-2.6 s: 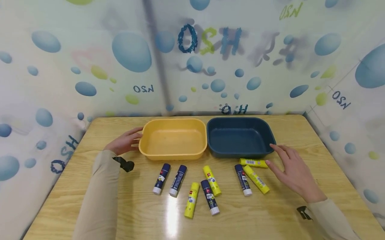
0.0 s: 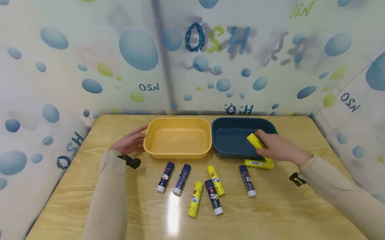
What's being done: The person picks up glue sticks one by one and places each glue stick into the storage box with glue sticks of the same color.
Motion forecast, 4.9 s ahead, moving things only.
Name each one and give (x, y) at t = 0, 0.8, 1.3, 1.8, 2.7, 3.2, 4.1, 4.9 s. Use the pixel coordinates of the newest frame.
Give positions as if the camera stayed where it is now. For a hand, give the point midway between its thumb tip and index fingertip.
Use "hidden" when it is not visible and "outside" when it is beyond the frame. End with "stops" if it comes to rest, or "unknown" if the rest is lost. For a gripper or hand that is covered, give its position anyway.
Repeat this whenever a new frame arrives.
yellow glue stick: (257, 145) (259, 135) (261, 141) (266, 141) stops
yellow glue stick: (259, 164) (259, 164) (259, 164) (259, 164) (259, 164) (256, 164) (270, 175) (268, 175)
right hand: (253, 145) (253, 135) (256, 139) unknown

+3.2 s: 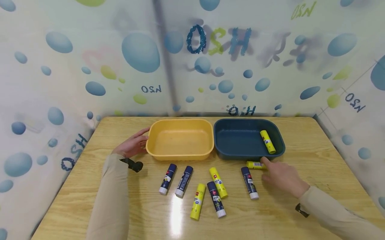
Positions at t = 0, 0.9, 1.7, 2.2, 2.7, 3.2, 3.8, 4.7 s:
yellow glue stick: (259, 165) (274, 177) (271, 177) (267, 175) (264, 152) (258, 148) (259, 142) (257, 135)
right hand: (259, 173) (265, 179) (265, 181) (265, 178) (262, 156) (256, 151) (255, 143) (253, 137)

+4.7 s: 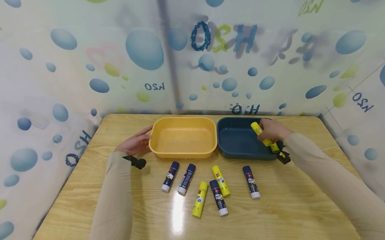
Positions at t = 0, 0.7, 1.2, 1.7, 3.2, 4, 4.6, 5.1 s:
navy glue stick with white base: (251, 182) (251, 182) (251, 182) (251, 182) (251, 182) (251, 182) (245, 191) (238, 187)

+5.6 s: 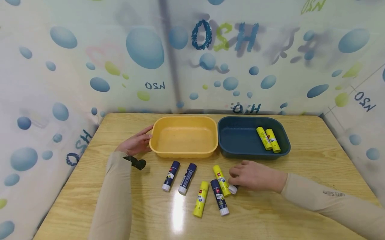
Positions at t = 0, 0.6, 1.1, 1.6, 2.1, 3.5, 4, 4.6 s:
navy glue stick with white base: (235, 186) (221, 184) (209, 165) (198, 152) (192, 145) (181, 140) stops
right hand: (233, 184) (219, 180) (207, 163) (196, 151) (188, 144) (183, 134) (196, 138) (206, 150)

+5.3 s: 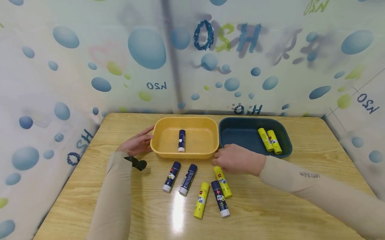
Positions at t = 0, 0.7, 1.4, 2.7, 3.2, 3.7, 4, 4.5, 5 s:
yellow glue stick: (223, 182) (224, 182) (223, 182) (231, 181) (234, 179) (236, 175) (238, 171) (243, 165) (249, 158)
right hand: (216, 168) (219, 175) (220, 180) (225, 180) (227, 178) (229, 173) (232, 170) (238, 164) (244, 157)

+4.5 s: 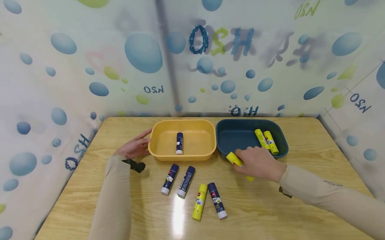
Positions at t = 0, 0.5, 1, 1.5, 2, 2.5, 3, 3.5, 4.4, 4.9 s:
yellow glue stick: (240, 166) (246, 159) (248, 152) (251, 146) (252, 139) (250, 136) (253, 140) (254, 141) (259, 148) hidden
right hand: (235, 165) (241, 158) (244, 152) (246, 146) (248, 139) (246, 136) (247, 138) (248, 138) (245, 142) (242, 149)

